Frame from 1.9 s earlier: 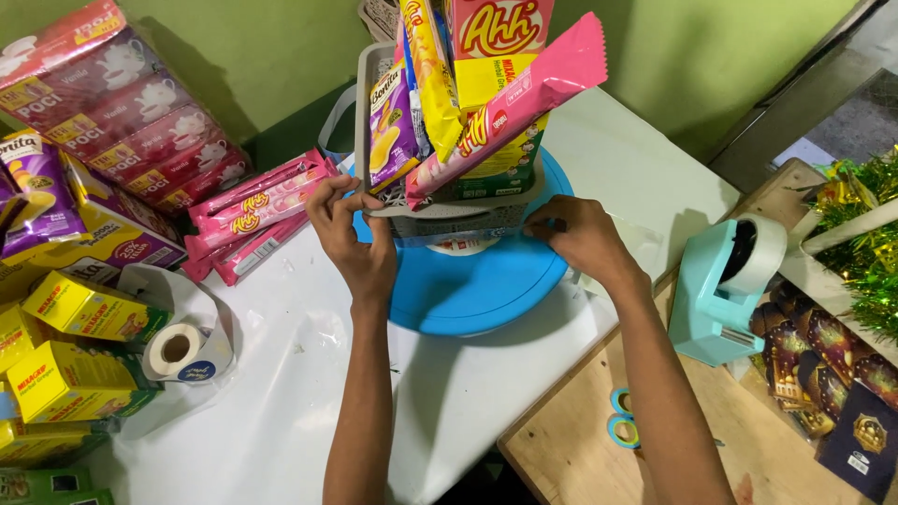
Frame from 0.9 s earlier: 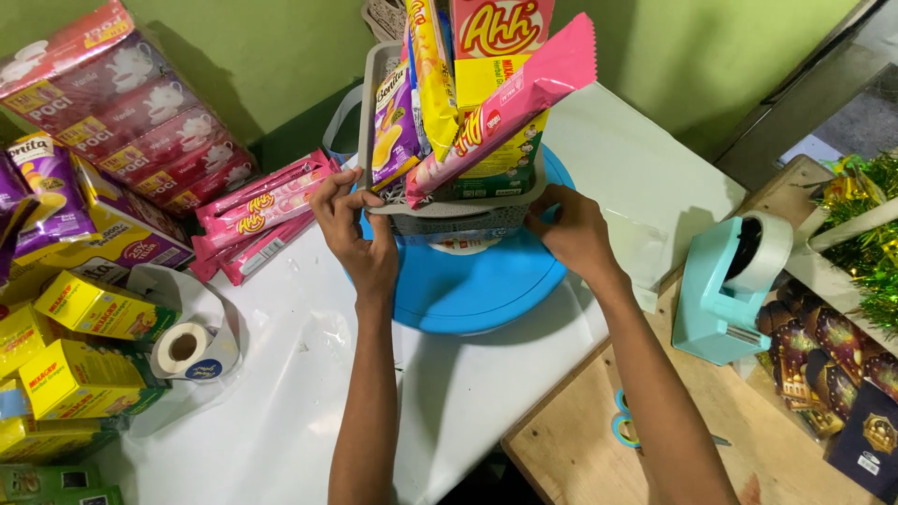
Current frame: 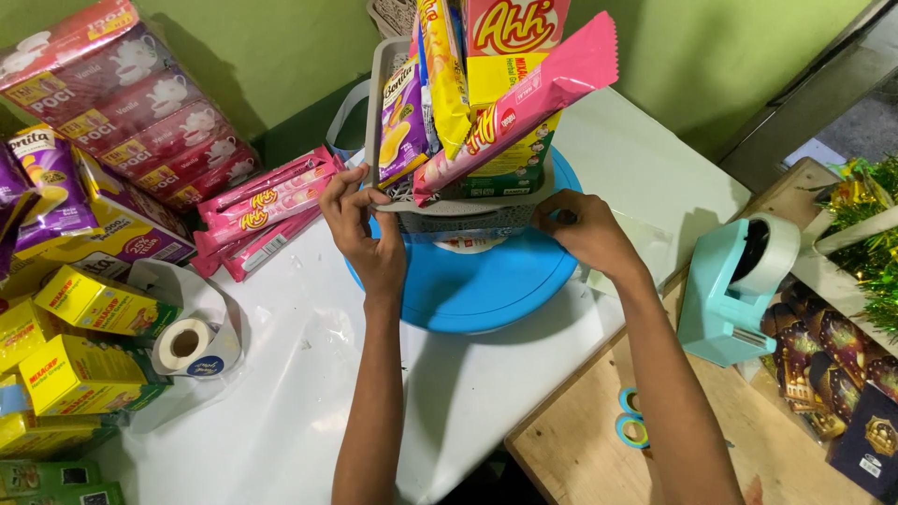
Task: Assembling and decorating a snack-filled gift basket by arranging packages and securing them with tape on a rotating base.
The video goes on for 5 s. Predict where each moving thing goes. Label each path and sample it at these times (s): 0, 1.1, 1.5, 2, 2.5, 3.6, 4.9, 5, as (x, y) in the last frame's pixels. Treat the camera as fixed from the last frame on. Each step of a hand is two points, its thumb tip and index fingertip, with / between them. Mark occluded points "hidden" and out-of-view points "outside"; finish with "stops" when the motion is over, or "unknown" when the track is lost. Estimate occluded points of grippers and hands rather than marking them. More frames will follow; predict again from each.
left hand: (377, 204)/(385, 206) (395, 217)/(393, 215) (396, 219)/(394, 215) (397, 223)/(395, 217) stops
right hand: (534, 216)/(533, 205) (516, 233)/(537, 218) (513, 232)/(539, 219) (519, 218)/(546, 227) (520, 222)/(548, 232) (518, 236)/(534, 223) (505, 229)/(534, 225) (497, 232)/(535, 234)

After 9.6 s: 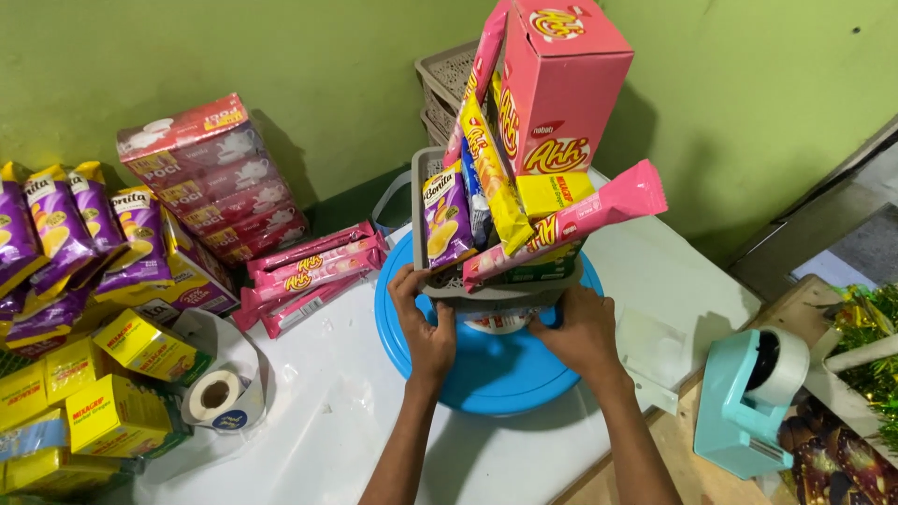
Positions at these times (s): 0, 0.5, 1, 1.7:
left hand: (438, 301)/(428, 273) (434, 294)/(423, 259) (428, 292)/(423, 261) (410, 263)/(399, 229)
right hand: (529, 309)/(555, 320) (517, 302)/(561, 318) (549, 309)/(568, 325) (528, 311)/(552, 327)

